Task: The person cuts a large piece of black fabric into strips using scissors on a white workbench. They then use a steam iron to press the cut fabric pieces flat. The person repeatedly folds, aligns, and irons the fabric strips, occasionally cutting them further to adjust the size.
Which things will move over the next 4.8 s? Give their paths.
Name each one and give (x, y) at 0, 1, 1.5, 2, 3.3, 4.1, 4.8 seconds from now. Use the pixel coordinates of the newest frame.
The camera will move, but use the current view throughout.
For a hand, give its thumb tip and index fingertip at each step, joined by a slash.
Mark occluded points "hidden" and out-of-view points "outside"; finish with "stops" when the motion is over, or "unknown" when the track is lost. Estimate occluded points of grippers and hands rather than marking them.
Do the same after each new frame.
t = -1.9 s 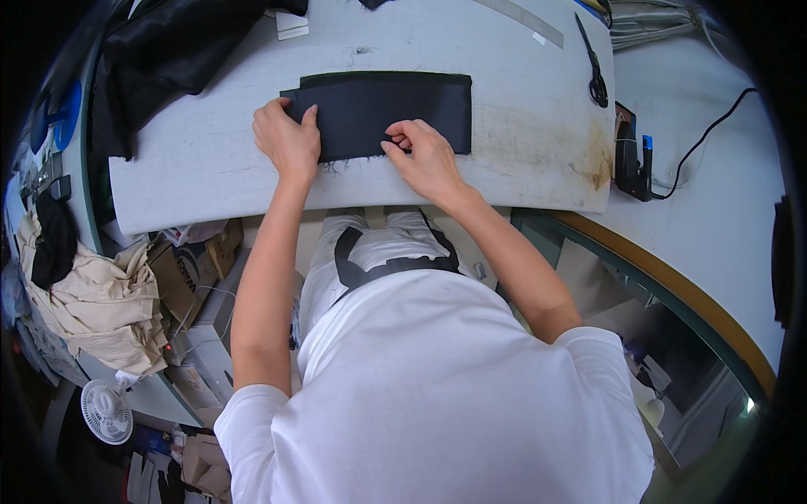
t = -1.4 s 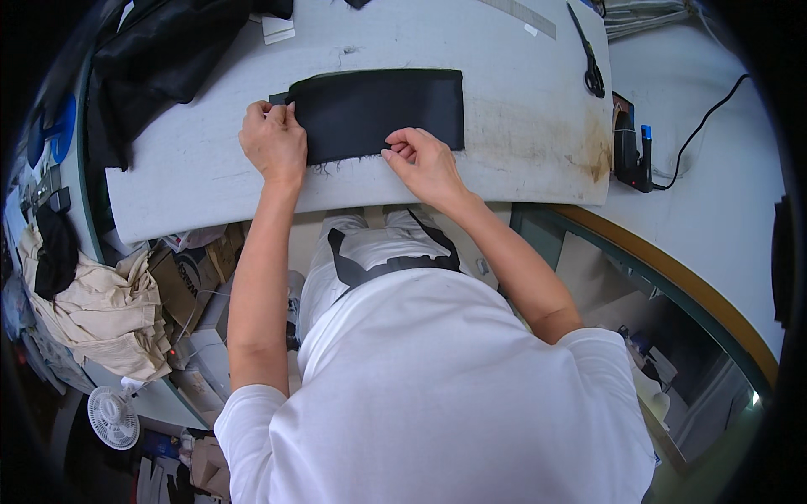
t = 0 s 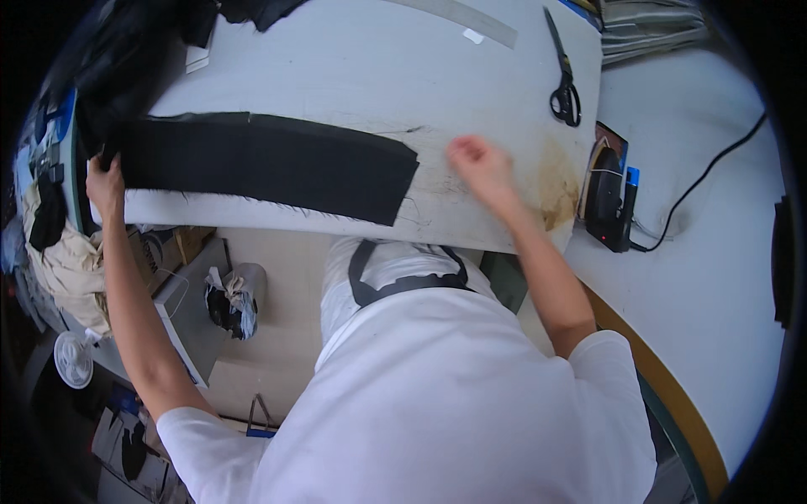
long black fabric panel: (267, 161) (287, 161) (294, 164) (294, 166) (290, 169) (284, 170) (277, 165)
black tailor's scissors: (562, 71) (516, 188) (485, 197) (474, 191) (437, 176) (398, 165) (370, 156)
left hand: (120, 153)/(108, 155) (397, 191)/(397, 177) (401, 197)/(404, 179) (402, 201)/(403, 181) (406, 204)/(406, 184) (411, 209)/(408, 186) (413, 211)/(411, 195)
right hand: (461, 146)/(462, 143) (532, 206)/(535, 223) (506, 227)/(527, 229) (495, 226)/(523, 221) (465, 210)/(498, 209) (426, 197)/(463, 196) (397, 189)/(437, 186)

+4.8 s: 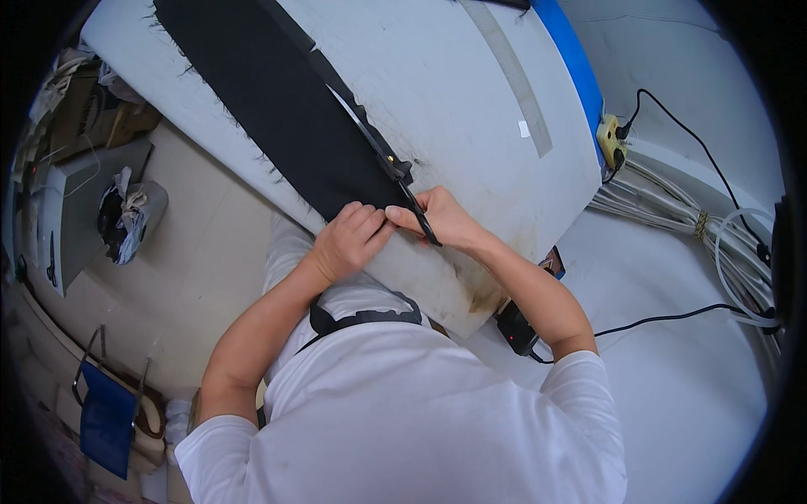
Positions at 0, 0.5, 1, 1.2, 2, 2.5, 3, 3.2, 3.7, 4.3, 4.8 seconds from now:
long black fabric panel: (280, 108) (275, 103) (281, 104) (290, 114) (305, 140) (305, 142) (305, 140) (300, 138) (296, 136) (293, 133) (295, 127)
black tailor's scissors: (388, 168) (367, 141) (405, 165) (447, 215) (420, 237) (400, 214) (392, 202) (386, 194) (383, 187) (371, 160) (355, 134)
narrow black fabric trimming: (372, 132) (372, 132) (379, 129) (386, 143) stops
left hand: (377, 238)/(388, 223) (379, 241)/(390, 226) (380, 242)/(393, 226) (390, 253)/(396, 241) (355, 192)/(353, 179) (351, 194)/(354, 184) (352, 196)/(354, 186) (352, 197)/(354, 186) (354, 201)/(354, 189) stops
right hand: (384, 211)/(415, 229) (362, 188)/(394, 210) (407, 207)/(427, 232) (450, 262)/(465, 278) (427, 285)/(446, 294) (401, 259)/(426, 275) (390, 248)/(418, 268) (383, 243)/(411, 262) (381, 228)/(410, 251) (368, 204)/(399, 230) (347, 180)/(378, 204)

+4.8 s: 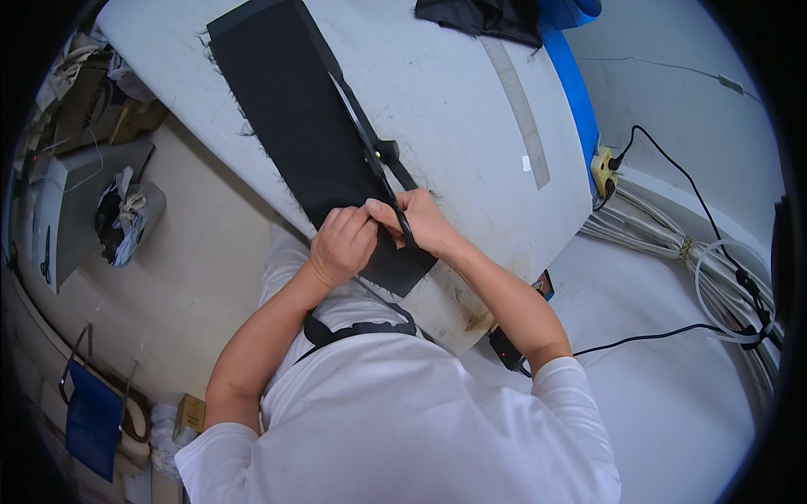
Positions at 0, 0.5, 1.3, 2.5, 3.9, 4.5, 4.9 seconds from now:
long black fabric panel: (318, 151) (316, 150) (312, 144) (312, 143) stops
black tailor's scissors: (376, 164) (365, 139) (348, 103) (359, 68) (158, 173) (128, 122) (135, 113)
thin wavy black fabric trimming: (342, 79) (342, 79) (342, 79) (335, 57) hidden hidden hidden
left hand: (372, 232)/(372, 221) (372, 233)/(373, 222) (374, 235)/(376, 224) (380, 232)/(379, 217) (203, 44)/(198, 53) (201, 50)/(192, 60) (203, 51)/(194, 61)
right hand: (367, 208)/(392, 231) (356, 182)/(384, 211) (336, 145)/(372, 172) (343, 107)/(370, 139) (139, 222)/(148, 257) (105, 147)/(99, 183) (111, 135)/(103, 173)

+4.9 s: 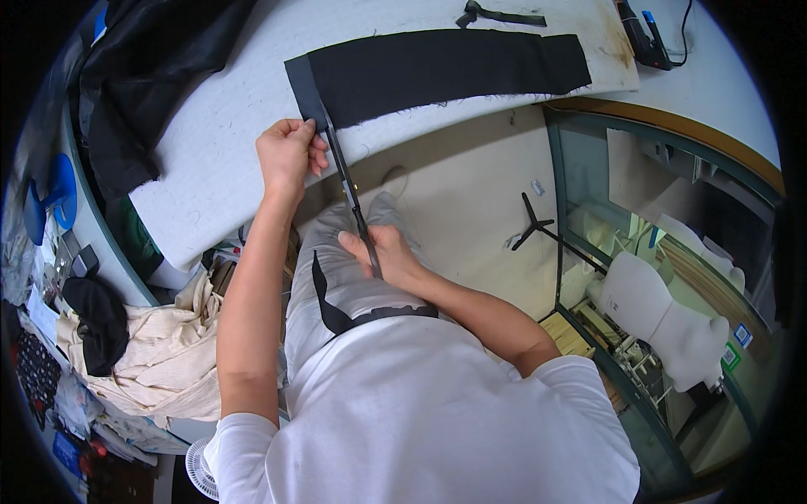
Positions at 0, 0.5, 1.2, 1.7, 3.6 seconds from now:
long black fabric panel: (448, 68) (447, 68) (447, 68) (448, 67) (483, 76)
black tailor's scissors: (351, 192) (351, 193) (341, 167) (335, 152) outside
left hand: (311, 120)/(316, 130) (312, 120)/(316, 130) (313, 120)/(317, 130) (311, 121)/(314, 131) (243, 141)/(215, 151)
right hand: (342, 235)/(366, 260) (346, 240)/(369, 266) (333, 203)/(359, 232) (326, 183)/(349, 215) (571, 48)/(580, 45)

